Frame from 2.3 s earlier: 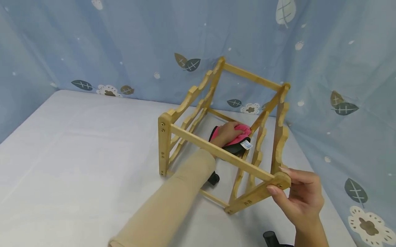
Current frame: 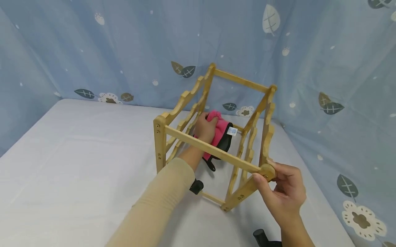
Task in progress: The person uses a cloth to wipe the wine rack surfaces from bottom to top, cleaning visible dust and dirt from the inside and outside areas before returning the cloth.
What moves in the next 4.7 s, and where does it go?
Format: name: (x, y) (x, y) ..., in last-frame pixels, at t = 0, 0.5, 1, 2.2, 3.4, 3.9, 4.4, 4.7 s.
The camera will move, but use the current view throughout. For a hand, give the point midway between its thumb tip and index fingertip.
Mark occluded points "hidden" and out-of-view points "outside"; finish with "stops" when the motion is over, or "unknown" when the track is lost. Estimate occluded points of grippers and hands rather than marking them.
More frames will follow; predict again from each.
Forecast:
pink and dark gray cloth: (218, 134) (209, 158) (170, 195) (97, 172) (104, 161) stops
wooden wine rack: (217, 139) (217, 138) (217, 138) (207, 134) (206, 133) (209, 135) (214, 131) (216, 132)
left hand: (214, 114) (218, 136) (182, 173) (103, 149) (107, 140) stops
right hand: (264, 170) (265, 168) (263, 166) (238, 164) (270, 92) (279, 100) (289, 110) (292, 115)

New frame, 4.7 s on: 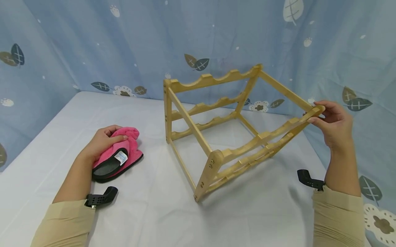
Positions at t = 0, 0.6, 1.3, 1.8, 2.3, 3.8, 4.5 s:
pink and dark gray cloth: (118, 154) (118, 153) (118, 153) (119, 152) (125, 138) (149, 137) (145, 160)
wooden wine rack: (229, 128) (233, 119) (222, 109) (219, 105) stops
left hand: (123, 134) (123, 134) (123, 133) (121, 132) (122, 117) (150, 114) (157, 143)
right hand: (313, 111) (312, 114) (293, 114) (287, 108) stops

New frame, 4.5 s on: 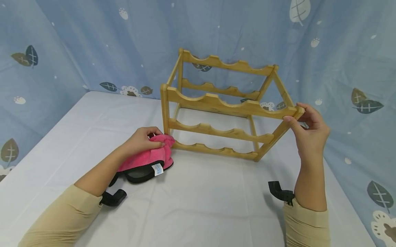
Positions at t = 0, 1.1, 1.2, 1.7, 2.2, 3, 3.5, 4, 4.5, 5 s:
pink and dark gray cloth: (148, 158) (170, 162) (176, 160) (219, 148) (265, 138) (268, 150) (257, 165) (251, 173) (246, 176) (247, 179)
left hand: (161, 142) (181, 145) (188, 143) (232, 129) (289, 116) (290, 131) (273, 146) (264, 155) (258, 158) (260, 164)
right hand: (293, 109) (294, 111) (294, 111) (295, 113) (297, 116) (300, 114) (298, 113) (294, 113) stops

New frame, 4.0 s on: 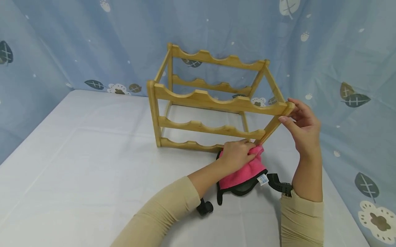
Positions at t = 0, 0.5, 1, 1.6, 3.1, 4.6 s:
pink and dark gray cloth: (243, 170) (239, 173) (239, 176) (243, 170) (249, 138) (193, 128)
left hand: (256, 152) (250, 155) (252, 161) (255, 152) (261, 117) (182, 104)

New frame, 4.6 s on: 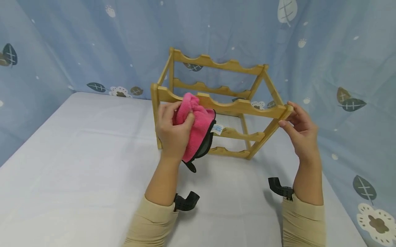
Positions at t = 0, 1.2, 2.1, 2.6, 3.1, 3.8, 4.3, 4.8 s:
pink and dark gray cloth: (195, 129) (231, 156) (247, 161) (231, 160) (216, 157) (189, 153) (166, 149) (154, 146)
left hand: (185, 106) (236, 137) (260, 144) (245, 142) (229, 140) (198, 134) (172, 129) (156, 125)

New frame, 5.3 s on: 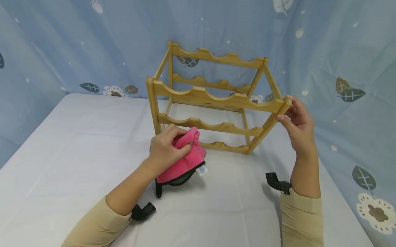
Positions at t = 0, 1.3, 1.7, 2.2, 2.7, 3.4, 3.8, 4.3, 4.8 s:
pink and dark gray cloth: (181, 157) (231, 170) (226, 168) (217, 168) (198, 167) (181, 166) (168, 165) (152, 165) (133, 166)
left hand: (187, 139) (243, 153) (237, 152) (225, 150) (205, 149) (187, 146) (173, 146) (155, 145) (134, 146)

